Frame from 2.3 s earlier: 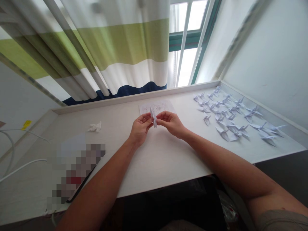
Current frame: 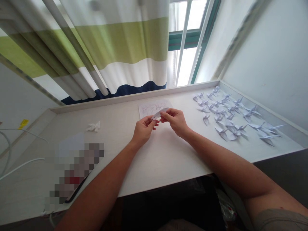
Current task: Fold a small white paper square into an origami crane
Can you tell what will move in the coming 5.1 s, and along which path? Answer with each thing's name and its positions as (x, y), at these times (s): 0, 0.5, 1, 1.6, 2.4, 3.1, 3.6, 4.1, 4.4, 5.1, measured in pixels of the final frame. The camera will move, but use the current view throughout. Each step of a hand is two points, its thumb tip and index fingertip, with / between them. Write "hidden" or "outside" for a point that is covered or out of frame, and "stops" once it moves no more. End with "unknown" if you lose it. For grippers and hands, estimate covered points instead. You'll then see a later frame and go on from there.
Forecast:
partly folded white paper crane: (158, 115) (158, 115) (159, 114) (159, 116) (159, 120) (155, 120) stops
left hand: (159, 120)/(158, 117) (154, 118)/(152, 118) (156, 116)/(157, 123) (156, 120)/(156, 124) (159, 121)/(157, 123) (160, 122)/(158, 123) stops
right hand: (159, 112)/(162, 117) (159, 111)/(162, 116) (160, 111)/(163, 116) (159, 113)/(164, 119) (155, 121)/(161, 123) (156, 120)/(154, 114) (156, 121)/(157, 121) (157, 124)/(157, 127) (155, 120)/(158, 118) (155, 122)/(157, 123)

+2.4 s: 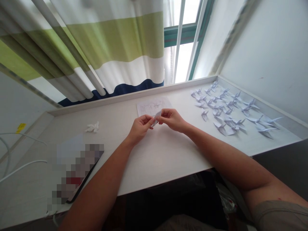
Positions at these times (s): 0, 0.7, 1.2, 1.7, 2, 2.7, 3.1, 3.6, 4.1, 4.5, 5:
left hand: (157, 119)/(155, 121) (158, 119)/(156, 122) (159, 119)/(159, 122) (155, 117)/(157, 122) (157, 117)/(157, 120) (157, 119)/(158, 121) (158, 121)/(155, 116) (157, 122)/(158, 120) (155, 117)/(151, 116) (153, 115)/(153, 115) (156, 116)/(155, 116)
right hand: (154, 119)/(159, 121) (154, 119)/(152, 113) (155, 119)/(156, 119) (156, 122)/(155, 125) (154, 118)/(156, 116) (153, 120)/(156, 121) (155, 116)/(158, 121) (153, 119)/(159, 121) (156, 117)/(155, 119) (154, 114)/(155, 117) (155, 116)/(155, 117)

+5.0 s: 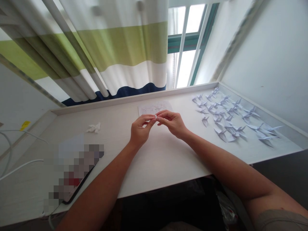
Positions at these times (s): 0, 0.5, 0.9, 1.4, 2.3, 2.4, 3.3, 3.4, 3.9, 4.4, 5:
left hand: (157, 119)/(157, 119) (155, 118)/(152, 118) (154, 119)/(146, 115) (157, 118)/(155, 118) (157, 119)/(155, 123) (156, 119)/(155, 122) (159, 121)/(157, 122) (158, 121)/(158, 121) (158, 118)/(159, 121) (158, 120)/(157, 122) (157, 119)/(156, 122)
right hand: (156, 119)/(157, 120) (156, 118)/(158, 119) (156, 119)/(159, 114) (156, 119)/(159, 115) (153, 122)/(154, 118) (154, 121)/(153, 117) (155, 122)/(156, 122) (155, 122)/(156, 119) (157, 120)/(157, 122) (154, 122)/(158, 119) (156, 121)/(158, 111)

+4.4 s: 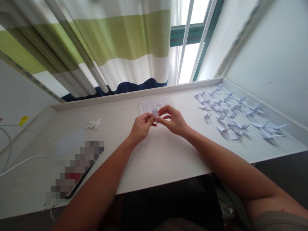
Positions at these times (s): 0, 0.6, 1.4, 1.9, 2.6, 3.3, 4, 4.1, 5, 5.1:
partly folded white paper crane: (155, 115) (156, 115) (161, 117) (160, 120) (155, 115) (155, 118) (154, 114) (155, 115) (156, 115) (157, 117)
right hand: (155, 119)/(158, 115) (157, 117)/(159, 108) (162, 109)/(164, 117) (157, 114)/(160, 119) (157, 117)/(156, 119) (158, 117)/(157, 121) (154, 118)/(153, 121) (153, 118)/(154, 122) (156, 115)/(159, 122) (156, 115)/(159, 122)

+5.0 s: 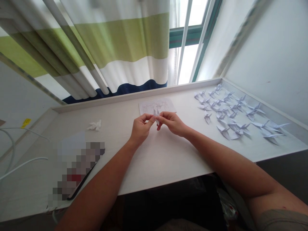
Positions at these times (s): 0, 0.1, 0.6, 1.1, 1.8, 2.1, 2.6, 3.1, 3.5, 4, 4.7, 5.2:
left hand: (158, 116)/(156, 119) (158, 116)/(156, 118) (154, 115)/(151, 114) (156, 115)/(154, 114) (157, 115)/(157, 118) (156, 116)/(154, 117) (158, 115)/(152, 115) (159, 117)/(152, 112) (154, 113)/(150, 113) (157, 116)/(156, 116) (158, 115)/(155, 115) (159, 117)/(157, 118)
right hand: (156, 116)/(159, 123) (157, 116)/(160, 123) (158, 114)/(159, 122) (156, 117)/(155, 120) (155, 115)/(153, 119) (157, 113)/(155, 116) (156, 115)/(158, 118) (155, 117)/(159, 122) (156, 117)/(158, 117) (157, 116)/(160, 117) (155, 117)/(158, 117) (155, 117)/(156, 118)

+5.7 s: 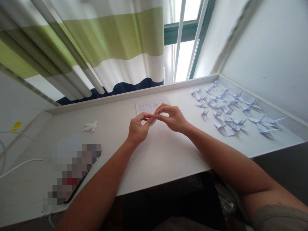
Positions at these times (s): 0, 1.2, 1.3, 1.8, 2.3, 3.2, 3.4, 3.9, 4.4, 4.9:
left hand: (156, 117)/(155, 118) (159, 119)/(158, 119) (160, 119)/(158, 120) (155, 116)/(152, 118) (158, 119)/(156, 120) (159, 120)/(159, 122) (155, 117)/(157, 120) (154, 115)/(154, 119) (153, 114)/(152, 115) (152, 115)/(150, 111)

